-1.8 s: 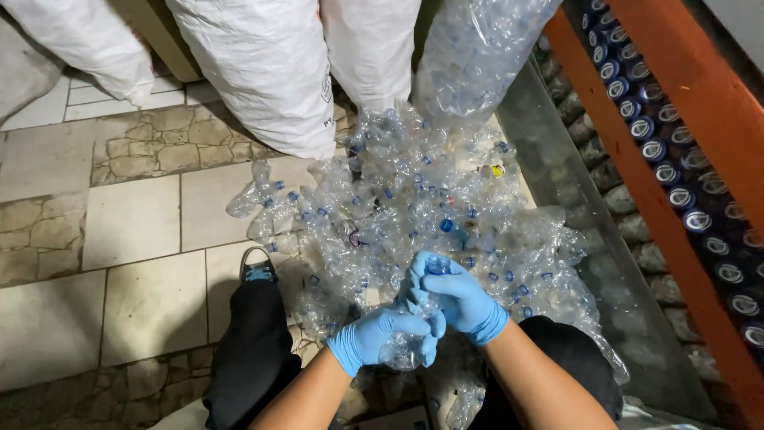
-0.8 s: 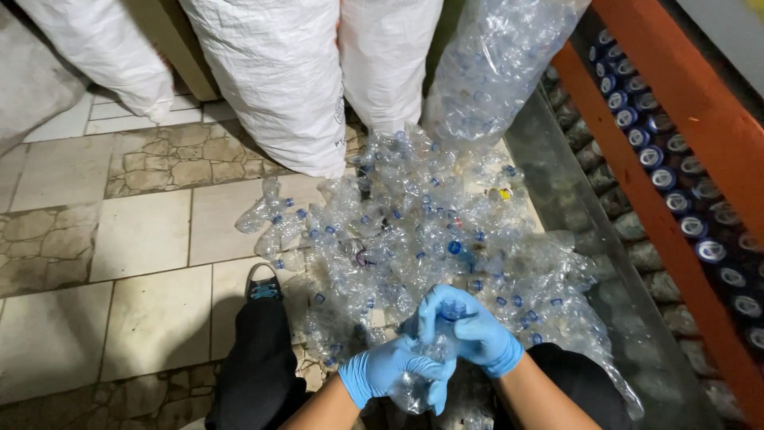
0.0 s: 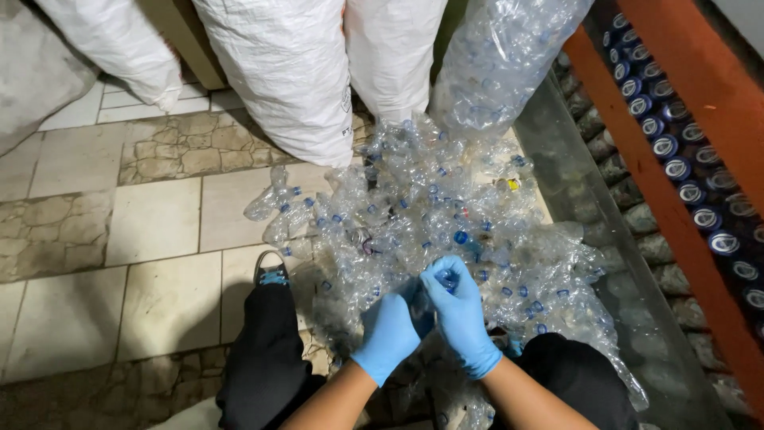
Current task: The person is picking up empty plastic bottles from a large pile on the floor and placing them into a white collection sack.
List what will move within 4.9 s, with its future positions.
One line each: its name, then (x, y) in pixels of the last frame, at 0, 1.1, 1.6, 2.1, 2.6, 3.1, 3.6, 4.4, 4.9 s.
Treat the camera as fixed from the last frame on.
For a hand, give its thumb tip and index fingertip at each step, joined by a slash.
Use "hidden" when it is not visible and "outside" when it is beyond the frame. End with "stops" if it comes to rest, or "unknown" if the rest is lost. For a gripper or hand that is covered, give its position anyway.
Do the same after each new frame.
clear plastic bottle with blue neck ring: (427, 306) outside hidden hidden hidden hidden hidden hidden hidden
clear plastic bottle with blue neck ring: hidden hidden hidden hidden hidden hidden (414, 265) (422, 293) (409, 278)
left hand: (411, 289)/(424, 291) outside outside (373, 309)/(368, 288) (398, 283)/(390, 279) (398, 290)/(391, 282) (421, 268)/(404, 258) (428, 313)/(433, 311) (428, 295)/(429, 297)
right hand: (422, 281)/(428, 277) (421, 270)/(408, 271) (421, 276)/(409, 273) (425, 301)/(424, 301) (434, 318)/(448, 305) (432, 306)/(439, 304) (413, 268)/(417, 248) (434, 302)/(424, 270) (409, 282)/(415, 254)

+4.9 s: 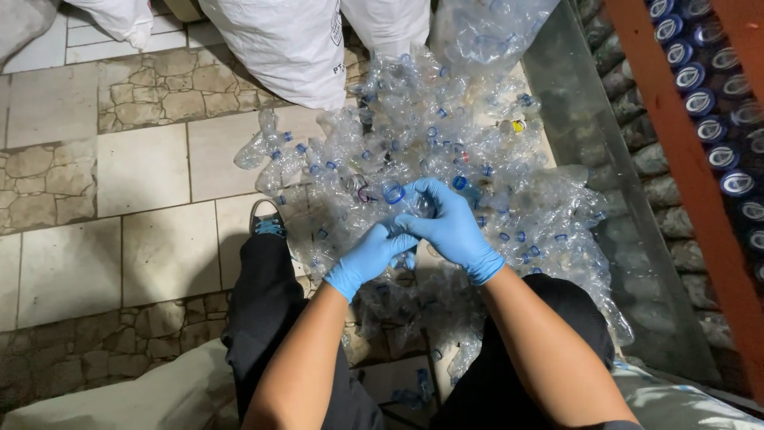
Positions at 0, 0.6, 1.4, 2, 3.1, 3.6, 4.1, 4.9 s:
clear plastic bottle with blue neck ring: (401, 225) (442, 252) (425, 234) (416, 237) (154, 403) (158, 404) hidden hidden
left hand: (420, 236)/(421, 239) (444, 279)/(440, 283) (445, 263)/(435, 255) (435, 264)/(424, 258) outside unknown
right hand: (399, 223)/(405, 193) (430, 193)/(421, 196) (419, 176)/(410, 198) (409, 183)/(399, 199) (404, 216)/(396, 222) (402, 250)/(388, 240) (397, 294)/(404, 288) (428, 288)/(429, 274)

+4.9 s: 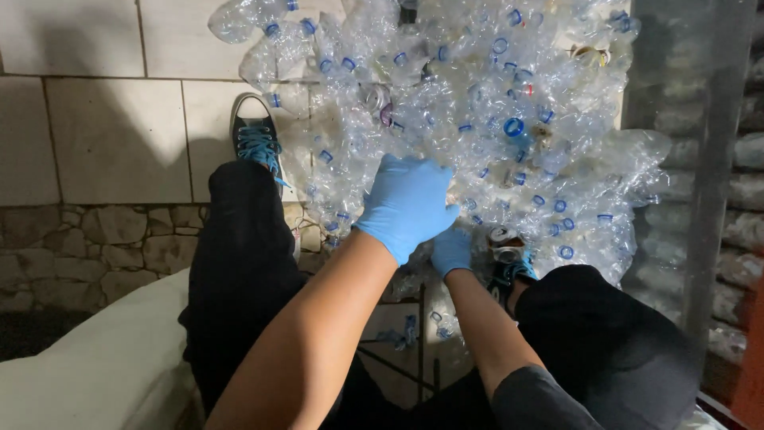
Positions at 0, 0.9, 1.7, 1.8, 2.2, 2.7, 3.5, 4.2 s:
clear plastic bottle with blue neck ring: hidden (515, 162) (422, 216) (414, 221) (464, 305) (488, 293) (541, 384) (489, 260)
left hand: (453, 202)/(440, 186) (529, 209)/(521, 86) (449, 213)/(421, 208) (453, 233)/(401, 212) (464, 311)/(474, 312) (496, 336)/(498, 300) (493, 409)/(551, 394) (502, 295)/(483, 265)
right hand: (436, 251)/(439, 235) (539, 187)/(530, 165) (444, 256)/(450, 234) (439, 255)/(446, 237) (514, 335)/(494, 245) (511, 299)/(501, 232) (655, 419)/(578, 306) (507, 261)/(522, 230)

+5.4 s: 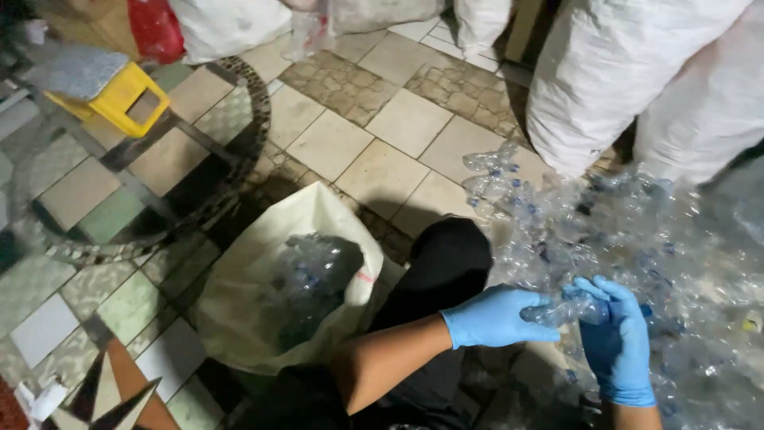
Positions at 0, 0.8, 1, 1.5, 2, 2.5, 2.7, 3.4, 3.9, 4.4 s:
clear plastic bottle with blue neck ring: (561, 313) (287, 251) (290, 255) hidden hidden hidden hidden hidden hidden hidden
crumpled clear plastic bottle: hidden hidden hidden hidden hidden hidden (613, 326) (652, 296) (637, 286) (639, 282)
left hand: (550, 333)/(529, 323) (289, 264)/(271, 239) (280, 254)/(261, 228) (525, 244)/(524, 222) (631, 271)/(622, 263) (639, 284)/(639, 273) (635, 297)/(643, 275) (642, 308)/(624, 291) (624, 294)/(597, 272) (631, 288)/(609, 267)
right hand: (611, 306)/(602, 284) (593, 279)/(584, 272) (588, 286)/(576, 279) (587, 319)/(584, 318) (529, 379)/(531, 377) (540, 347)/(541, 344) (592, 322)/(590, 320) (694, 278)/(681, 291) (597, 429)/outside (578, 396)/(560, 414)

